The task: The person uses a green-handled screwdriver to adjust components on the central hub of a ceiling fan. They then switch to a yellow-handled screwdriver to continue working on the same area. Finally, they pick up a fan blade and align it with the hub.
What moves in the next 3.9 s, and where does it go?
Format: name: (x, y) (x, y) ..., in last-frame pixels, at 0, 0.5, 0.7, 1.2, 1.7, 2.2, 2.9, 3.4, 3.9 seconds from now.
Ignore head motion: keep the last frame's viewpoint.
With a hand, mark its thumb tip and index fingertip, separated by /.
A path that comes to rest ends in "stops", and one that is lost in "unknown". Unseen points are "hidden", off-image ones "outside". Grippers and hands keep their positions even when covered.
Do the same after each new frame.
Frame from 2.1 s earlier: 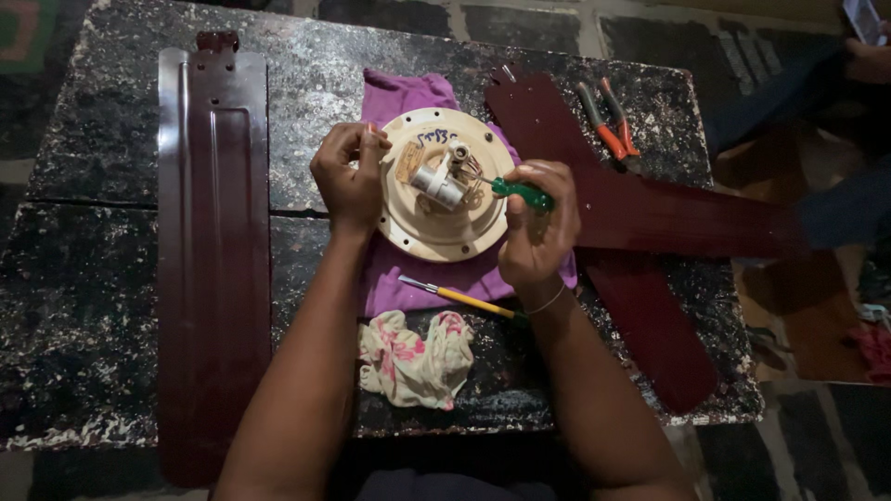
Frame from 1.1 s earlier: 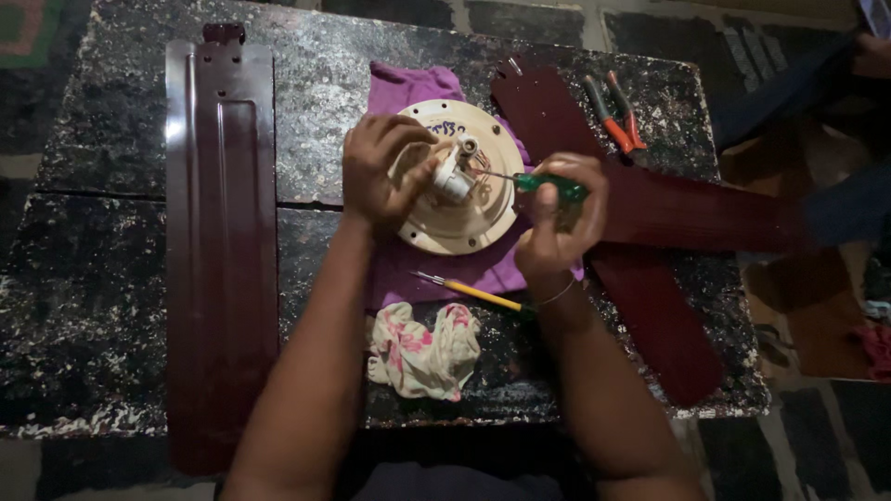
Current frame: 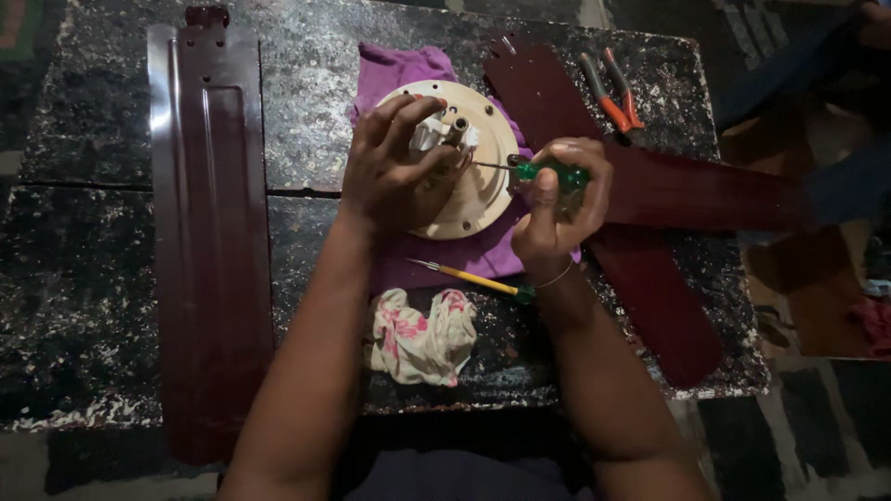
small green-handled screwdriver: (529, 171) (527, 176) (528, 178) (610, 123) (702, 103) (629, 122) (626, 137) (606, 124) (606, 124)
left hand: (457, 165)/(449, 155) (461, 167)/(462, 149) (460, 169)/(458, 150) (419, 137)/(409, 119) (383, 122)/(382, 117) (410, 134)/(404, 115) (413, 130)/(410, 129) (364, 122)/(377, 134) (363, 112)/(381, 135)
right hand: (548, 167)/(556, 150) (550, 175)/(557, 159) (552, 179)/(560, 162) (631, 110)/(666, 89) (723, 96)/(751, 74) (647, 135)/(654, 119) (636, 151)/(638, 134) (515, 209)/(512, 203) (481, 284)/(469, 268)

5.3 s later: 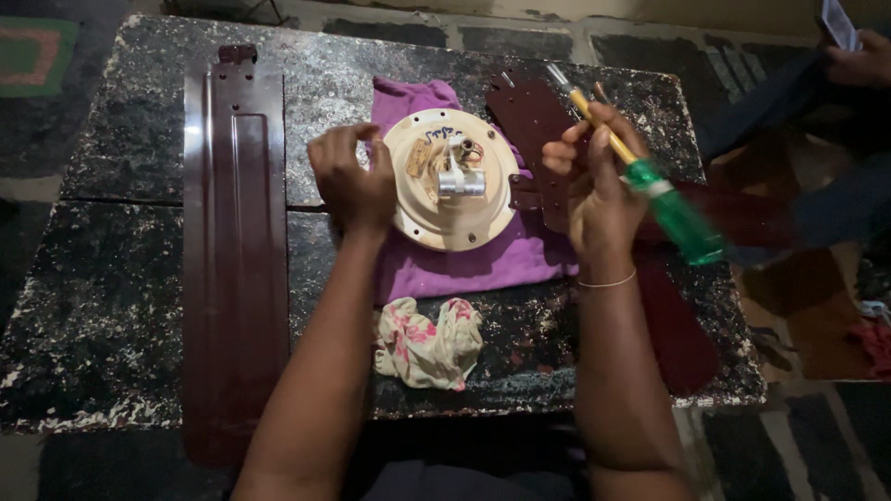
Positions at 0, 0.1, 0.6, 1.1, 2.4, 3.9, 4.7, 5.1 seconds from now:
long yellow-shafted screwdriver with green handle: (631, 161) (641, 163) (647, 158) (611, 135) (554, 147) (551, 150) (551, 146) (543, 154)
right hand: (601, 135)/(591, 115) (613, 129)/(593, 129) (598, 128)/(654, 104) (586, 145)/(668, 103) (532, 156)/(607, 112) (529, 155)/(601, 117) (527, 153)/(563, 124) (518, 161)/(536, 129)

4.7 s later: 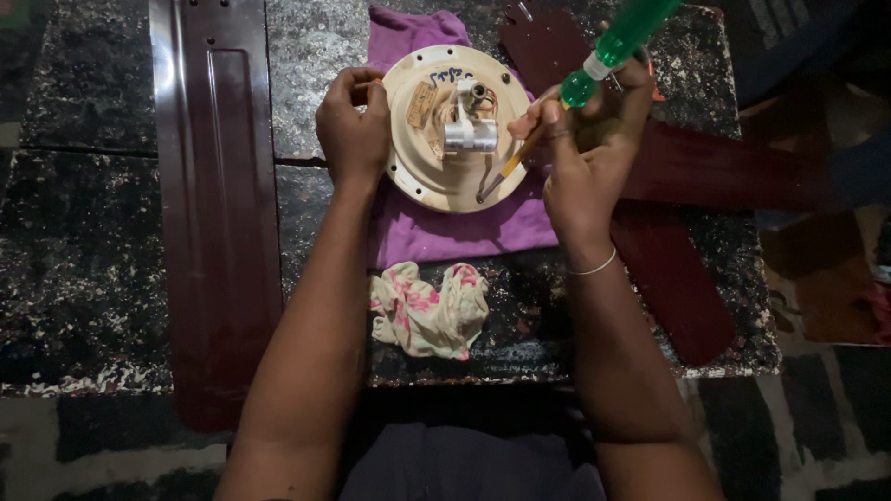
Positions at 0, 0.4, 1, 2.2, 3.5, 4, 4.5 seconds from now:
long yellow-shafted screwdriver with green handle: (578, 92) (568, 102) (566, 151) (617, 136) (610, 130) (615, 135) (603, 132)
right hand: (548, 100)/(595, 65) (539, 109)/(562, 71) (583, 155)/(551, 139) (644, 145)/(598, 122) (622, 131)/(598, 115) (633, 135)/(608, 114) (622, 135)/(595, 117)

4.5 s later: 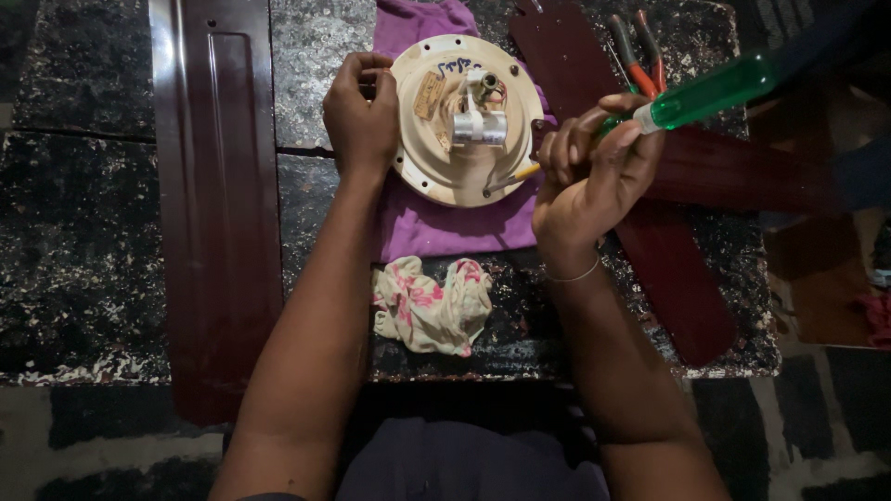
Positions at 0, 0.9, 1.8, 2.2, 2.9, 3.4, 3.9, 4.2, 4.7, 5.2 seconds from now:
long yellow-shafted screwdriver with green handle: (615, 127) (585, 118) (581, 155) (563, 155) (568, 165) (591, 130) (549, 119) (549, 125) (552, 125) (553, 115)
left hand: (381, 75)/(387, 68) (380, 76)/(386, 68) (383, 74)/(387, 70) (384, 77)/(386, 70) (568, 163)/(603, 124) (601, 134)/(638, 77) (557, 123)/(571, 54) (561, 131)/(581, 66) (557, 135)/(574, 69) (562, 118)/(591, 54)
right hand: (635, 130)/(608, 111) (595, 122)/(563, 97) (630, 160)/(571, 155) (619, 154)/(562, 143) (622, 164)/(550, 175) (633, 137)/(564, 118) (516, 165)/(516, 148) (529, 164)/(531, 156) (524, 163)/(540, 156) (525, 157)/(531, 141)

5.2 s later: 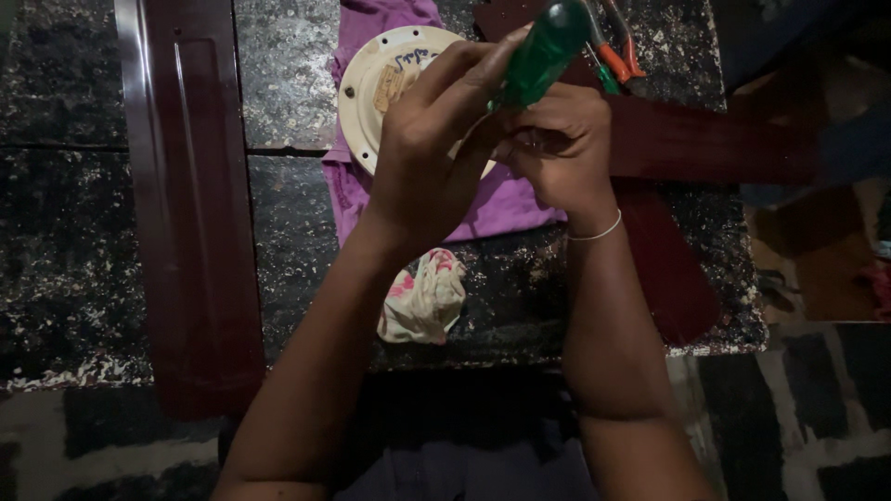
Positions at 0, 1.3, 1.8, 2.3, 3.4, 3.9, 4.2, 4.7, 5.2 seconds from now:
long yellow-shafted screwdriver with green handle: (507, 103) (503, 101) (507, 105) (512, 122) (494, 111) (504, 127) (515, 104) (490, 105) (498, 115)
left hand: (514, 106)/(527, 38) (503, 99)/(512, 33) (502, 107)/(511, 41) (520, 132)/(527, 73) (492, 120)/(509, 60) (545, 133)/(505, 74) (524, 114)/(517, 71) (491, 128)/(487, 76) (498, 135)/(496, 118)
right hand: (487, 148)/(491, 131) (475, 146)/(484, 123) (477, 150)/(484, 125) (484, 158)/(501, 151) (487, 149)/(475, 145) (483, 156)/(477, 131) (489, 130)/(490, 133) (479, 138)/(475, 127) (477, 148)/(479, 130)

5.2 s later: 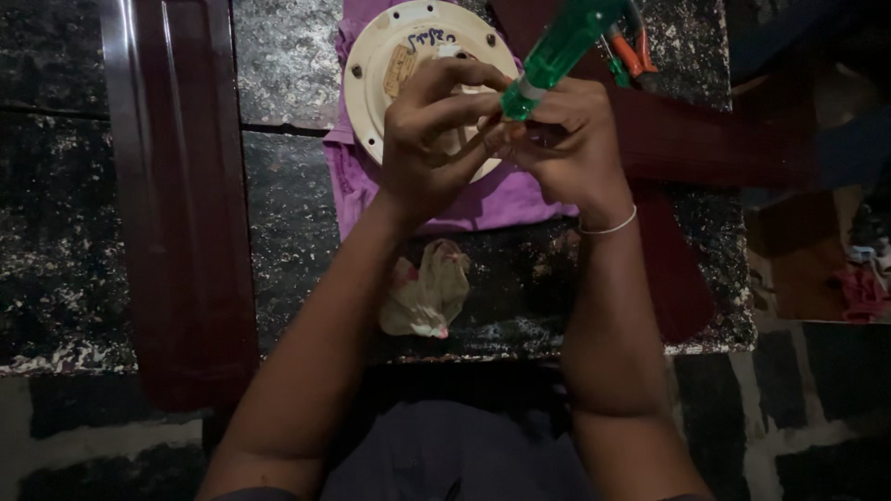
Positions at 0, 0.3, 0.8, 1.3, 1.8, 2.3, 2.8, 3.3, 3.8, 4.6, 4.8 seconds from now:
long yellow-shafted screwdriver with green handle: (517, 104) (513, 108) (514, 108) (512, 80) (504, 86) (517, 80) (524, 101) (499, 89) (484, 75) (526, 72) (519, 69)
left hand: (516, 125)/(516, 108) (512, 128)/(527, 106) (514, 139)/(511, 111) (494, 115)/(488, 89) (494, 117)/(495, 101) (494, 113)/(502, 91) (507, 126)/(509, 105) (507, 117)/(480, 99) (488, 106)/(472, 92) (499, 111)/(500, 81) (507, 115)/(499, 84)
right hand: (490, 137)/(495, 119) (492, 140)/(501, 138) (484, 138)/(490, 141) (479, 159)/(476, 132) (472, 156)/(473, 141) (484, 147)/(484, 128) (487, 140)/(492, 138) (479, 139)/(487, 138) (471, 150)/(469, 125) (488, 152)/(485, 136) (477, 163)/(471, 138)

